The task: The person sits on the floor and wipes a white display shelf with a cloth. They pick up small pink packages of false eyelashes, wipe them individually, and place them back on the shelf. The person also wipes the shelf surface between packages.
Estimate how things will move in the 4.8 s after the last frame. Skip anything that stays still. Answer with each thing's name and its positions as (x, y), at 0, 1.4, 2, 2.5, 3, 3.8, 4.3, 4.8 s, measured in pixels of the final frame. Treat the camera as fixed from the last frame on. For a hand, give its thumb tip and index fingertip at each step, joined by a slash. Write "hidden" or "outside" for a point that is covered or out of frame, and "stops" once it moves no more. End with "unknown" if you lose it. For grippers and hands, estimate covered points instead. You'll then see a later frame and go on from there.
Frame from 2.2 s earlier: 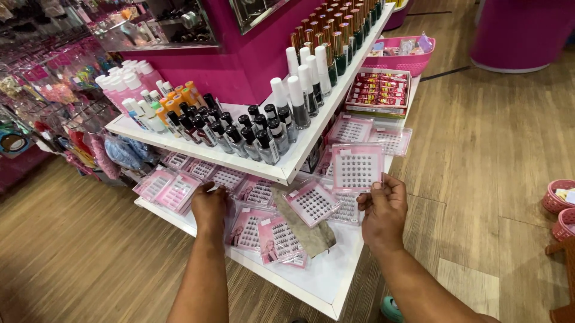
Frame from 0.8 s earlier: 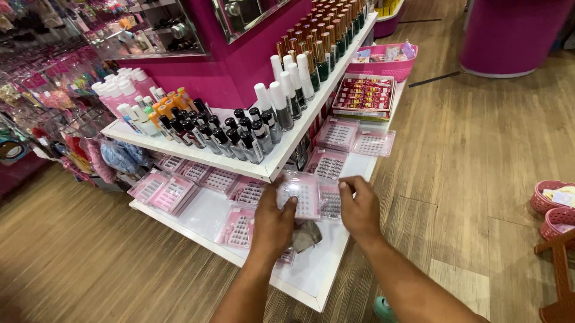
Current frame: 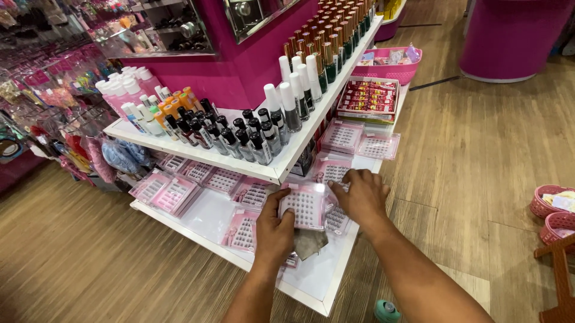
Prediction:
pink pack of small lash clusters: (303, 206) (304, 203) (305, 200) (352, 190) (342, 186) (322, 184) (322, 188) (331, 185)
pink pack of small lash clusters: (377, 145) (377, 145) (377, 145) (377, 145) (402, 151) (363, 173) (362, 175) (340, 186)
left hand: (292, 215)/(292, 192) (292, 216)/(290, 187) (294, 214)/(291, 187) (344, 202)/(336, 175) (334, 200)/(321, 175) (318, 212)/(303, 189) (321, 212)/(307, 184) (330, 201)/(312, 182)
right hand: (333, 185)/(345, 184) (329, 182)/(360, 177) (350, 165)/(364, 166) (381, 156)/(395, 148) (407, 165)/(414, 162) (382, 188)/(395, 176) (383, 188)/(396, 175) (360, 197)/(371, 180)

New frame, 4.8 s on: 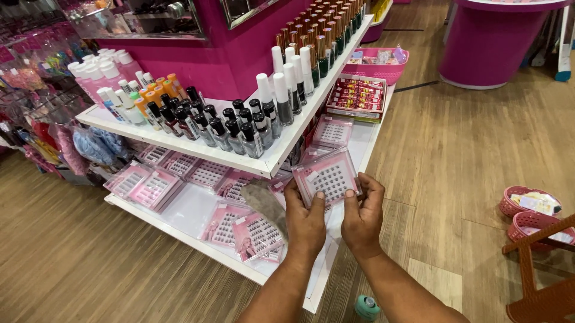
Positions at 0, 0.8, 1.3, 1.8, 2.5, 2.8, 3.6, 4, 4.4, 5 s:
pink pack of small lash clusters: (322, 179) (326, 186) (245, 208) hidden hidden hidden hidden hidden hidden hidden
pink pack of small lash clusters: (331, 179) (327, 188) (243, 211) (182, 219) (172, 214) (174, 213) (182, 201) stops
left hand: (320, 194)/(303, 175) (322, 209)/(298, 169) (235, 222)/(223, 199) (167, 222)/(164, 217) (170, 222)/(140, 227) (187, 233)/(161, 215) (195, 220)/(179, 210) (203, 225)/(187, 214) (229, 234)/(222, 220) (250, 248)/(249, 237)
right hand: (350, 191)/(361, 175) (343, 197)/(348, 175) (260, 237)/(270, 216) (206, 272)/(199, 239) (211, 273)/(215, 250) (213, 275)/(217, 251) (213, 275)/(219, 253) (220, 242)/(221, 229) (277, 231)/(283, 207) (294, 221)/(293, 207)

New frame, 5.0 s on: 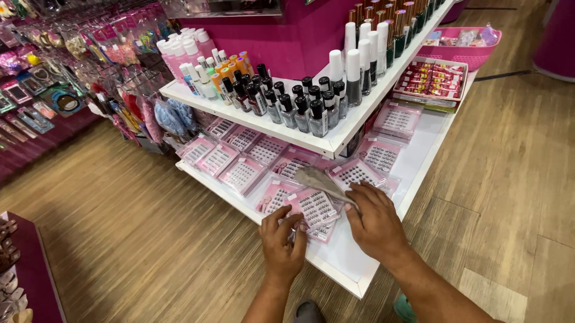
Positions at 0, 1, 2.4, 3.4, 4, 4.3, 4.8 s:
gray-beige cleaning cloth: (323, 183) (324, 188) (312, 192) (415, 160) (407, 164) (416, 169) (416, 169)
pink pack of thick lashes with a woman's photo: (313, 209) (313, 209) (313, 209) (313, 209) (313, 209) (313, 209) (323, 219)
left hand: (300, 226)/(300, 216) (290, 221)/(284, 210) (320, 226)/(314, 204) (314, 221)/(304, 203) (312, 225)/(303, 208) (300, 216)/(291, 204) (295, 193)/(286, 180)
right hand: (347, 206)/(346, 192) (354, 207)/(352, 183) (344, 205)/(338, 199) (415, 174)/(426, 163) (400, 174)/(406, 166) (371, 192)/(373, 183) (331, 221)/(333, 209)

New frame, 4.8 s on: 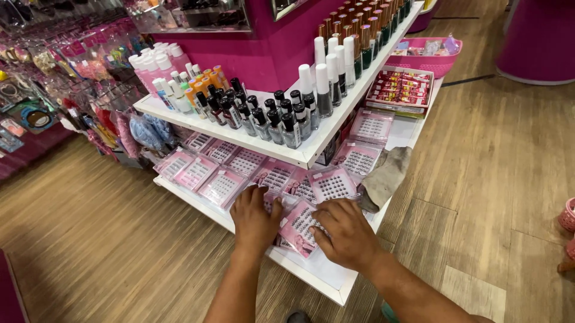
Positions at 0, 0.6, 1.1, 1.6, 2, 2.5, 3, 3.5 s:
pink pack of thick lashes with a woman's photo: (304, 227) (301, 226) (304, 230) (303, 236) (303, 236) (329, 215) (335, 207) (334, 208)
left hand: (276, 202)/(266, 190) (256, 209)/(251, 198) (256, 228)/(243, 208) (265, 223)/(257, 210) (263, 226)/(247, 211) (268, 224)/(241, 209) (254, 224)/(234, 212) (260, 225)/(246, 213)
right hand: (311, 228)/(313, 217) (308, 235)/(312, 213) (309, 240)/(307, 206) (310, 234)/(308, 211) (316, 230)/(309, 211) (354, 203)/(348, 201) (365, 202)/(351, 196) (363, 203)/(350, 197)

